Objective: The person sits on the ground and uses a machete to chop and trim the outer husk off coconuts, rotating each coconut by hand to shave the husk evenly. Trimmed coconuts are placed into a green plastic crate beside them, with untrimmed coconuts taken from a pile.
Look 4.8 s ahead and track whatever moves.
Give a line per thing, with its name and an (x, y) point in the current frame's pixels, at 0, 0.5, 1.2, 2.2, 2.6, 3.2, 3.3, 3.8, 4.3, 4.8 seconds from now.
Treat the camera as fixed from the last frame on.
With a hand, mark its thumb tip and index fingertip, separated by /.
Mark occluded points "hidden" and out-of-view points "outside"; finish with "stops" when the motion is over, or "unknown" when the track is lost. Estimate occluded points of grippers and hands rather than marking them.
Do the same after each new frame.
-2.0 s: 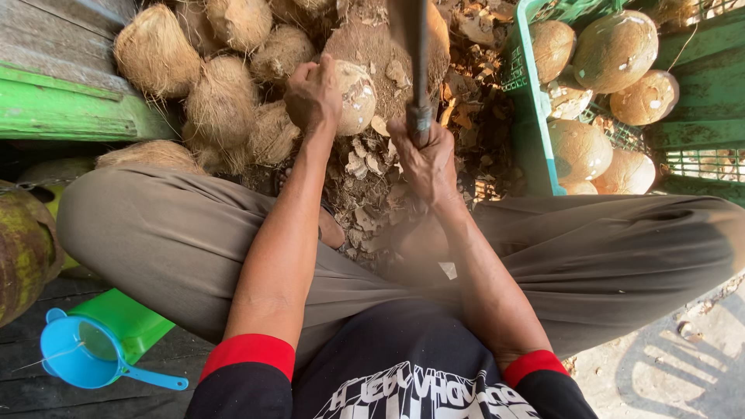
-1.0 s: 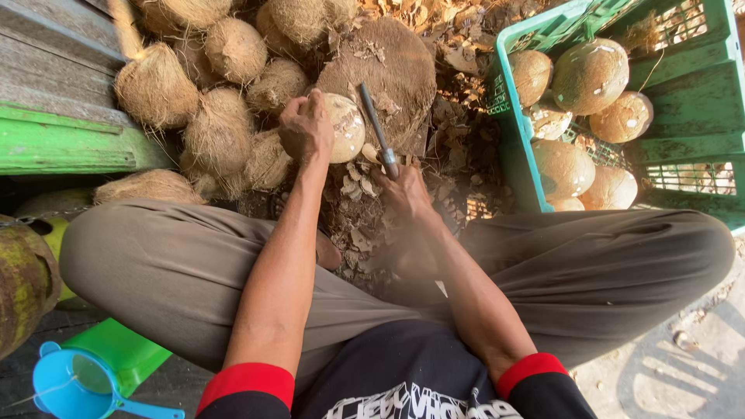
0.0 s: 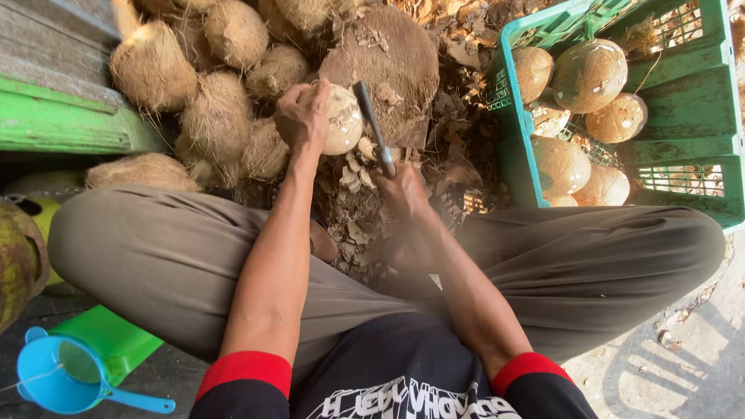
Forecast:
partly shelled coconut: (333, 119) (345, 104) (343, 114) (340, 112) (335, 117) (337, 113) (336, 112) (340, 111) stops
machete: (374, 128) (392, 117) (394, 112) (384, 119) (375, 129) (379, 115) (378, 113) (380, 106) (396, 112) (395, 112)
left hand: (320, 71)/(316, 90) (325, 70)/(328, 89) (311, 59)/(313, 78) (307, 60)/(309, 75) (310, 69)/(311, 85) (304, 65)/(296, 78) (308, 72)/(293, 82) (335, 82)/(319, 94) (329, 66)/(315, 96) (333, 68)/(316, 90)
right hand: (375, 173)/(377, 180) (379, 170)/(388, 180) (385, 161)/(395, 174) (375, 167)/(386, 180) (365, 174)/(378, 177) (363, 168)/(373, 178) (367, 168)/(377, 177) (370, 151)/(388, 169) (380, 153)/(391, 171) (386, 155)/(394, 169)

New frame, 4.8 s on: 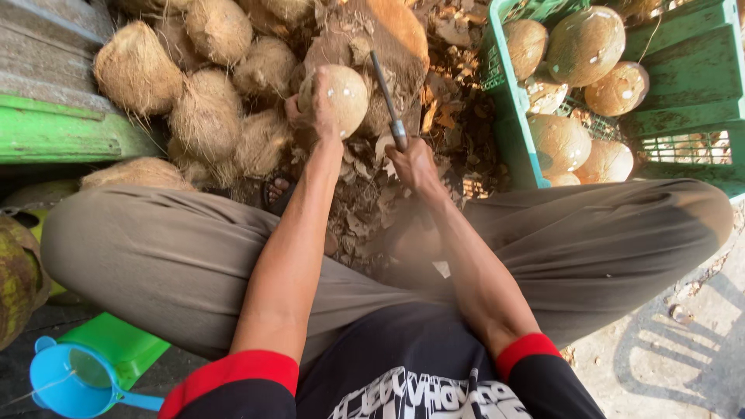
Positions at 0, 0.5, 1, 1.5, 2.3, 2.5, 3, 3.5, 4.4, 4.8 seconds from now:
partly shelled coconut: (338, 100) (343, 101) (337, 95) (338, 102) (327, 101) (323, 106) (330, 104) (317, 105) (330, 107) (327, 110)
machete: (388, 99) (390, 97) (403, 68) (387, 89) (371, 104) (367, 108) (377, 103) (394, 92) (430, 60) (405, 72)
left hand: (321, 59)/(306, 82) (328, 60)/(307, 82) (318, 66)/(300, 90) (315, 72)/(305, 97) (312, 74)/(283, 85) (306, 72)/(296, 100) (318, 76)/(309, 96) (279, 66)/(283, 110) (295, 57)/(295, 73) (295, 61)/(293, 79)
right hand: (382, 145)/(391, 158) (383, 146)/(390, 157) (392, 128)/(402, 137) (387, 143)/(394, 157) (378, 152)/(392, 161) (362, 157)/(382, 170) (380, 153)/(390, 160) (388, 138)/(402, 146) (386, 130)/(394, 152) (377, 130)/(388, 152)

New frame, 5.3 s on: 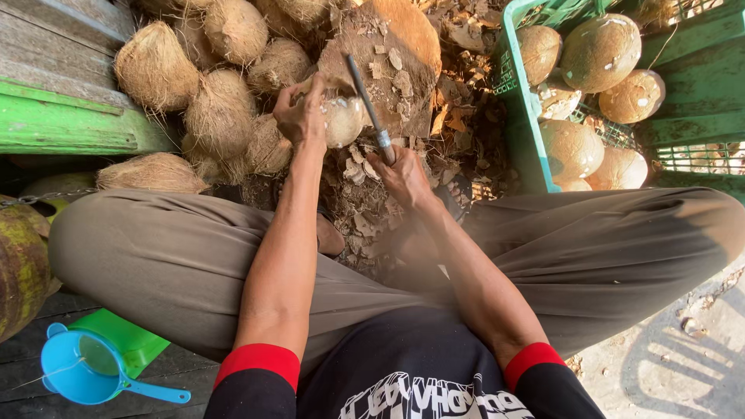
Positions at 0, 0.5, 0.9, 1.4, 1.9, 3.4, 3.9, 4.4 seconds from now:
partly shelled coconut: (335, 115) (347, 107) (347, 109) (345, 111) (350, 108) (336, 110) (339, 113) (335, 109)
machete: (369, 107) (420, 77) (404, 81) (406, 80) (385, 94) (394, 97) (411, 81) (393, 103)
left hand: (316, 66)/(307, 81) (330, 55)/(324, 71) (329, 55)/(320, 65) (314, 71)/(319, 88) (319, 59)/(313, 76) (310, 54)/(308, 74) (319, 60)/(305, 71) (312, 64)/(307, 85)
right hand: (366, 156)/(390, 168) (391, 136)/(405, 161) (387, 137)/(399, 158) (390, 141)/(401, 160) (384, 146)/(397, 164) (381, 149)/(386, 154) (388, 141)/(388, 155) (386, 151)/(402, 157)

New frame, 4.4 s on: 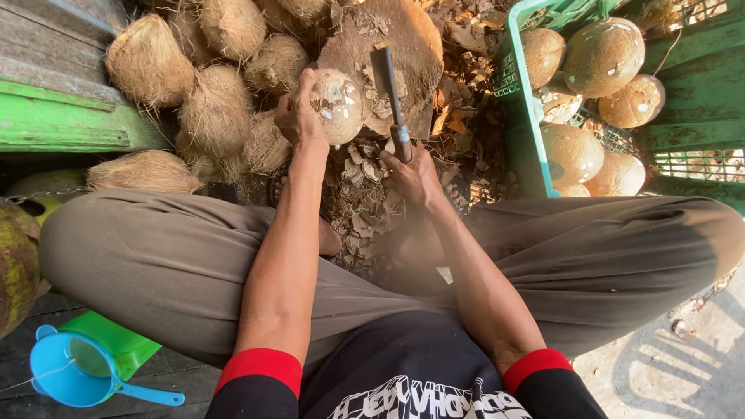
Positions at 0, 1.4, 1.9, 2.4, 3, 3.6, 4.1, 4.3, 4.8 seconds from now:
machete: (392, 102) (393, 99) (389, 101) (377, 108) (372, 108) (409, 80) (422, 65) (392, 90) (380, 89)
left hand: (310, 61)/(305, 82) (319, 80)/(303, 84) (317, 76)/(298, 80) (289, 66)/(294, 80) (306, 66)/(257, 82) (322, 52)/(294, 65) (328, 43)/(329, 60) (326, 45)/(334, 56) (327, 49)/(330, 70)
right hand: (385, 151)/(401, 158) (381, 153)/(394, 164) (384, 158)/(394, 172) (373, 161)/(389, 175) (364, 160)/(377, 167) (396, 140)/(404, 151) (397, 136)/(410, 157) (379, 147)/(391, 163) (370, 145)/(385, 160)

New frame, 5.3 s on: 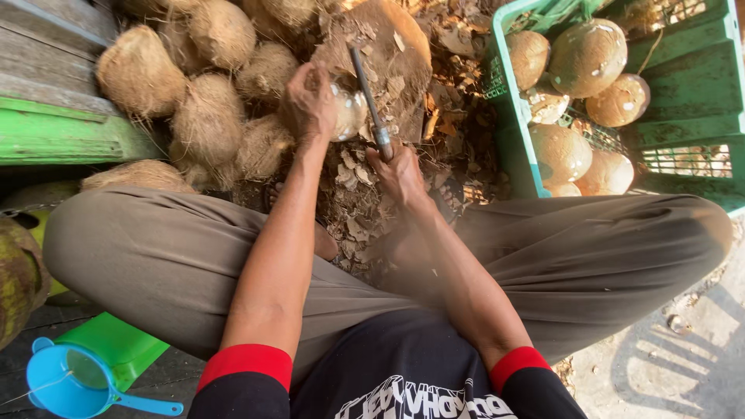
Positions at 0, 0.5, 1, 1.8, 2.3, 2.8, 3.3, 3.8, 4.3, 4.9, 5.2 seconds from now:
partly shelled coconut: (338, 107) (332, 105) (330, 107) (331, 108) (328, 107) (330, 100) (319, 102) (330, 109) (327, 117) (332, 114) (325, 110)
machete: (370, 101) (385, 92) (388, 93) (384, 94) (398, 79) (370, 115) (393, 79) (383, 95) (368, 110) (399, 82) (372, 117)
left hand: (323, 64)/(320, 75) (314, 58)/(304, 63) (304, 64)/(296, 67) (307, 70)/(301, 74) (301, 63)/(299, 70) (368, 103)/(290, 46) (306, 69)/(292, 78) (328, 87)/(296, 73) (326, 99)/(296, 76) (332, 99)/(303, 79) (321, 92)/(291, 76)
right hand: (367, 148)/(382, 165) (372, 148)/(385, 157) (369, 142)/(389, 159) (374, 153)/(389, 167) (378, 143)/(391, 160) (362, 167)/(370, 162) (377, 138)/(392, 148) (379, 147)/(382, 162) (365, 163)/(381, 174) (382, 146)/(392, 160) (361, 172)/(374, 175)

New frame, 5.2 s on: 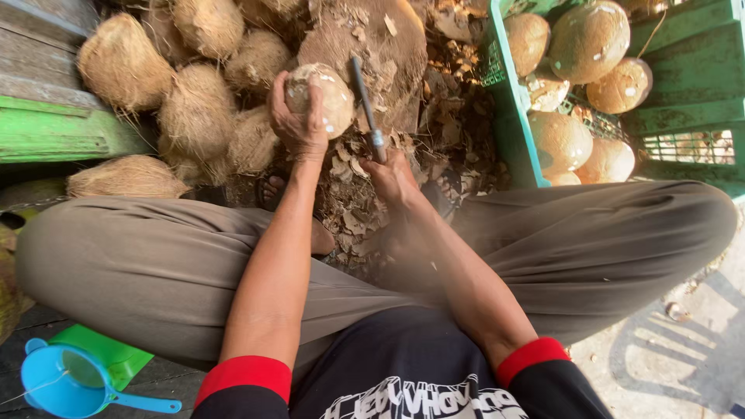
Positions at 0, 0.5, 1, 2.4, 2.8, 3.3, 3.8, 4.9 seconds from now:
partly shelled coconut: (320, 101) (321, 98) (315, 101) (323, 105) (324, 109) (318, 108) (320, 103) (303, 102)
machete: (368, 107) (369, 106) (383, 80) (411, 73) (371, 97) (379, 89) (376, 108) (365, 108)
left hand: (316, 82)/(285, 66) (322, 78)/(283, 72) (307, 69)/(277, 78) (320, 76)/(297, 61) (323, 79)/(303, 66) (307, 72)/(291, 66) (311, 65)/(289, 70) (310, 80)/(272, 80)
right hand: (358, 164)/(371, 167) (361, 165)/(370, 170) (377, 140)/(391, 156) (390, 136)/(402, 158) (362, 158)/(375, 170) (374, 149)/(383, 161) (372, 160)/(377, 171) (371, 158)/(378, 157)

